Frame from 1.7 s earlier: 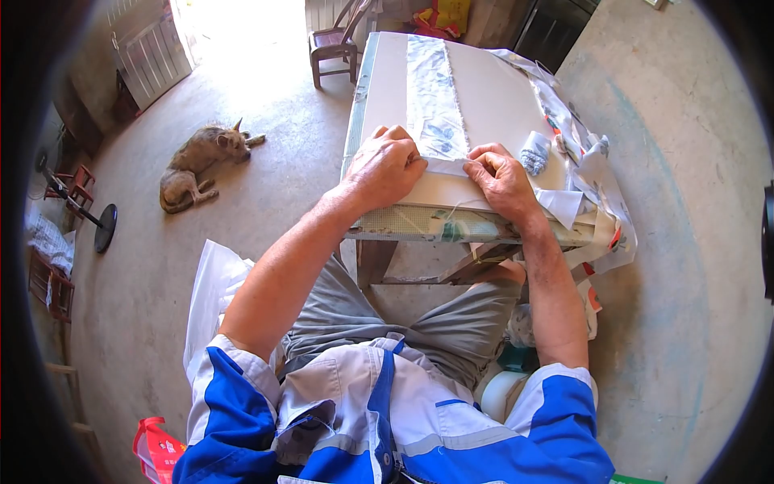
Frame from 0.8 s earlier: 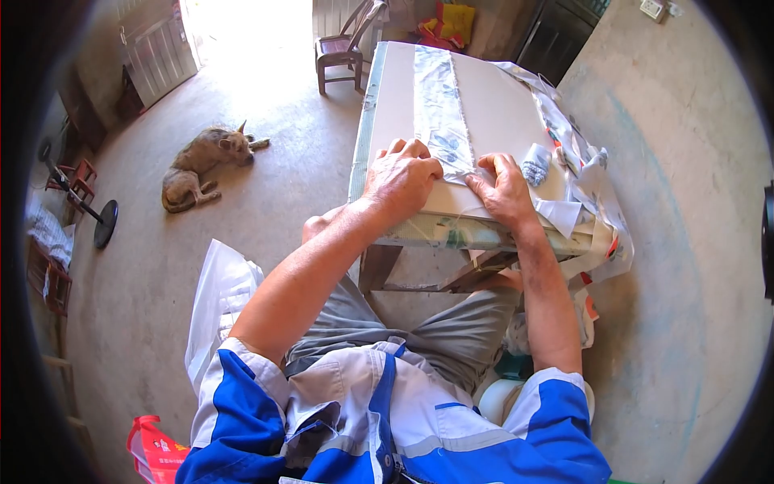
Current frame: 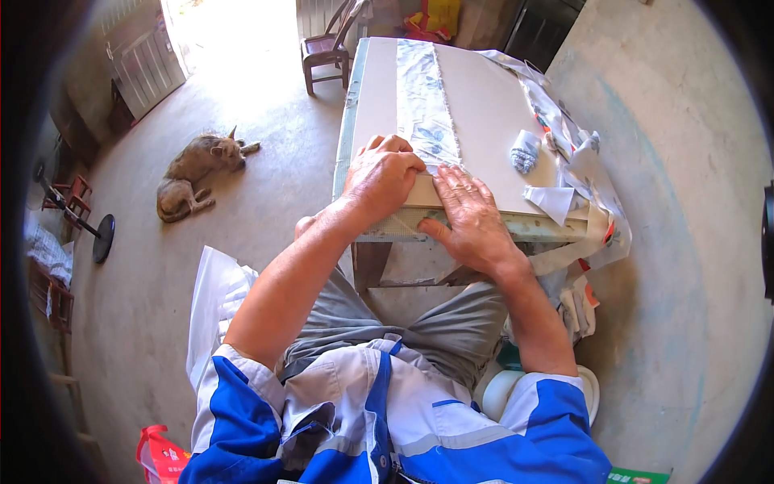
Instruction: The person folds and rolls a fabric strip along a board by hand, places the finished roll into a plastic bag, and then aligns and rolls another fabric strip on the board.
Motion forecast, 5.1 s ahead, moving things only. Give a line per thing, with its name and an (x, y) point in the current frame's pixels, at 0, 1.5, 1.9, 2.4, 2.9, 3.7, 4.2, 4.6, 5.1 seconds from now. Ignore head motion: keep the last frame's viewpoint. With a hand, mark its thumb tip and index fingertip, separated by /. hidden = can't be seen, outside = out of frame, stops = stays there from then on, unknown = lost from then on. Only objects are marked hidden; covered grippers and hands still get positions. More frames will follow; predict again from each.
left hand: (410, 170)/(419, 167) (414, 170)/(416, 167) (411, 168)/(413, 164) (407, 160)/(403, 149) (407, 156)/(399, 147) (406, 156)/(401, 148) (406, 156)/(400, 153) (402, 161)/(396, 156) (467, 215)/(467, 182)
right hand: (422, 223)/(439, 172) (451, 180)/(452, 169) (459, 179)/(456, 167) (461, 165)/(461, 158) (458, 161)/(462, 155) (455, 164)/(465, 153) (403, 198)/(419, 156) (425, 214)/(452, 165) (440, 210)/(449, 167)

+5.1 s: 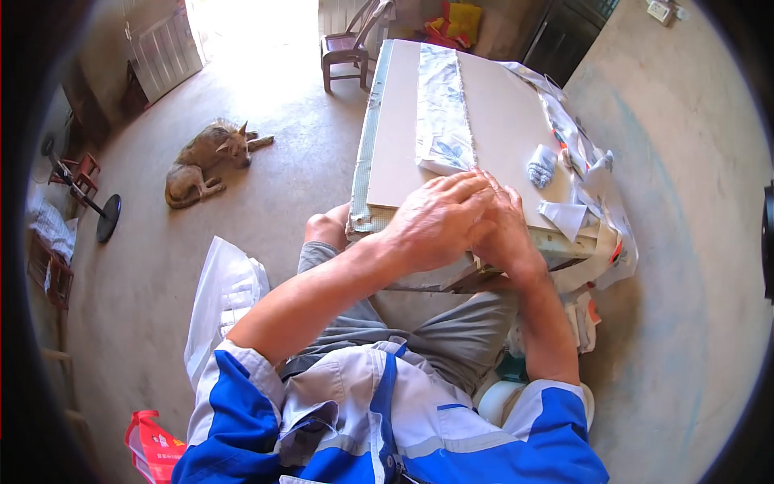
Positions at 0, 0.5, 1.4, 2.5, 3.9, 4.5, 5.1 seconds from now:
left hand: (486, 226)/(488, 193) (466, 217)/(439, 169) (434, 179)/(431, 164) (425, 204)/(425, 191) (424, 187)/(428, 168) (426, 193)/(425, 187) (425, 197)/(426, 190)
right hand: (457, 218)/(469, 176) (456, 217)/(471, 177) (477, 184)/(483, 159) (473, 210)/(476, 201) (466, 186)/(483, 170) (484, 184)/(496, 167) (444, 250)/(470, 195)

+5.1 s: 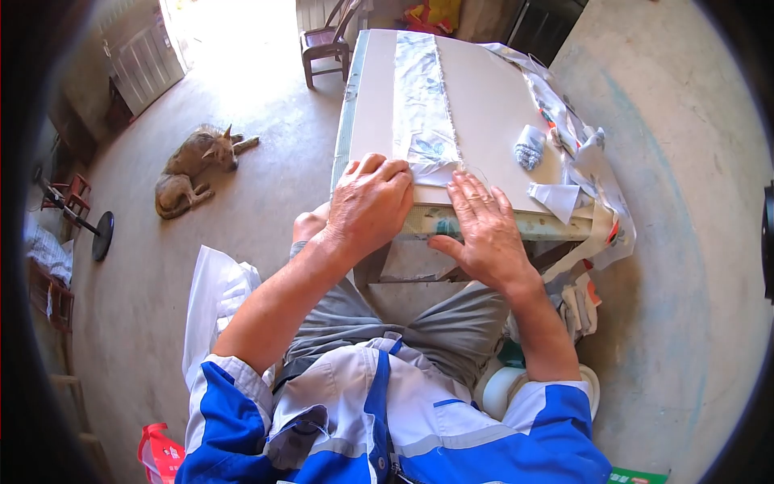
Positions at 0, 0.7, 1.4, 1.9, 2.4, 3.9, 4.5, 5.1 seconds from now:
left hand: (406, 189)/(406, 181) (434, 228)/(420, 177) (425, 196)/(421, 177) (414, 181)/(416, 177) (407, 173)/(408, 163) (407, 155)/(396, 139) (410, 157)/(393, 139) (443, 188)/(442, 153)
right hand: (430, 242)/(454, 182) (436, 231)/(455, 183) (455, 182)/(453, 172) (455, 190)/(454, 174) (462, 175)/(460, 163) (456, 168)/(467, 149) (409, 202)/(424, 147) (428, 214)/(451, 162)

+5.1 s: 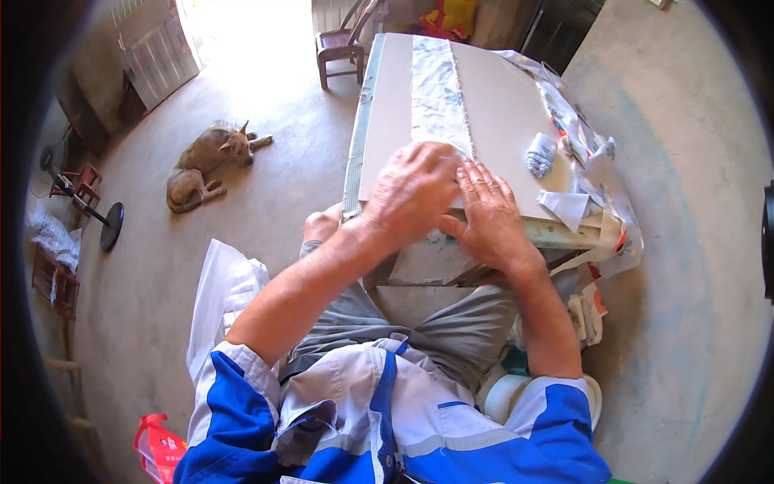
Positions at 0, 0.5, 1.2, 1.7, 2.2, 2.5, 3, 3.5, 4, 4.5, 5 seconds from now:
left hand: (455, 192)/(455, 158) (446, 208)/(425, 166) (433, 180)/(429, 166) (435, 181)/(433, 169) (420, 166)/(427, 151) (415, 174)/(426, 153) (437, 225)/(442, 168) (433, 225)/(441, 171) (425, 227)/(426, 168) (431, 190)/(427, 168) (426, 173)/(429, 164)
right hand: (440, 217)/(464, 167) (437, 216)/(462, 166) (463, 179)/(460, 163) (474, 173)/(475, 159) (472, 174)/(470, 149) (473, 176)/(466, 151) (472, 176)/(465, 153) (425, 232)/(437, 163) (445, 239)/(462, 168) (463, 186)/(462, 164) (464, 180)/(464, 170)

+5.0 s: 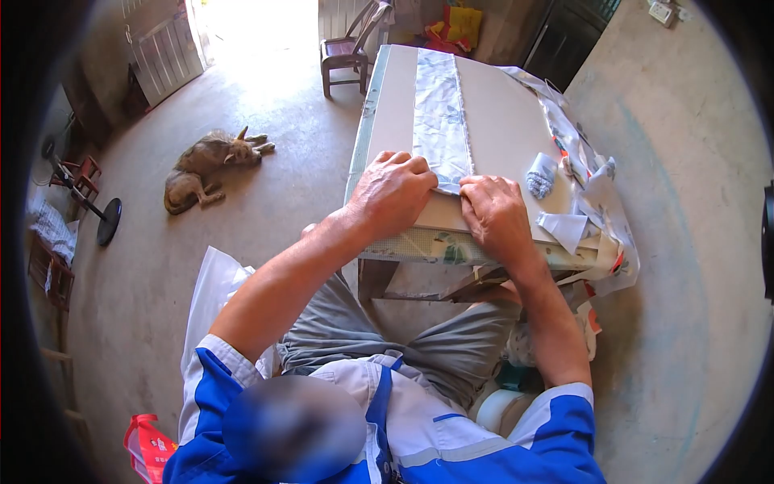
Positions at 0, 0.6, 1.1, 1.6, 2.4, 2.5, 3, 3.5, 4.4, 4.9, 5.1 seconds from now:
left hand: (426, 193)/(429, 184) (420, 195)/(423, 184) (421, 185)/(416, 166) (420, 184)/(411, 164) (419, 185)/(405, 158) (420, 181)/(408, 148) (459, 235)/(441, 186) (444, 210)/(431, 192) (432, 204)/(431, 199) (417, 193)/(418, 178) (416, 191)/(414, 173)
right hand: (464, 201)/(465, 191) (470, 206)/(469, 188) (470, 190)/(475, 177) (466, 191)/(480, 172) (435, 233)/(457, 186) (435, 234)/(460, 185) (445, 234)/(457, 187) (456, 219)/(460, 189) (470, 212)/(467, 197) (472, 198)/(473, 182) (470, 195)/(473, 180)

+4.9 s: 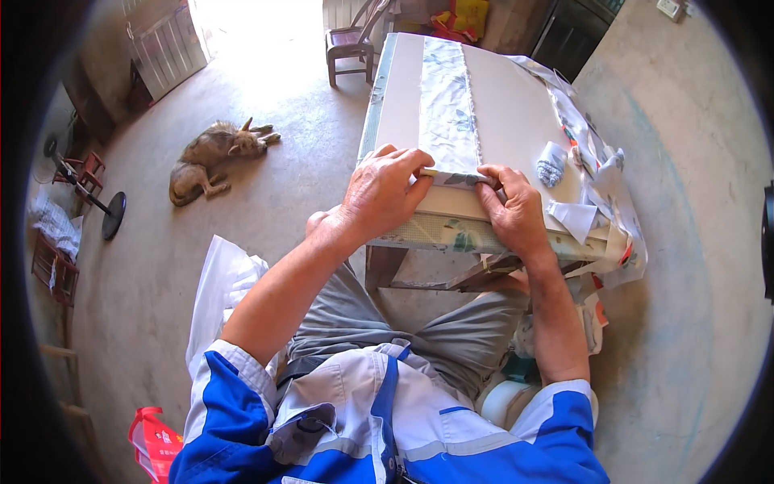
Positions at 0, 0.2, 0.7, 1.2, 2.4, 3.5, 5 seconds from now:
left hand: (426, 179)/(427, 164) (425, 177)/(423, 159) (425, 171)/(419, 154) (427, 174)/(428, 163) (501, 253)/(486, 187) (474, 222)/(452, 169) (439, 183)/(446, 175)
right hand: (482, 185)/(483, 169) (479, 182)/(483, 166) (477, 181)/(489, 162) (468, 187)/(484, 149) (457, 225)/(463, 177) (447, 225)/(466, 177) (480, 191)/(477, 176)

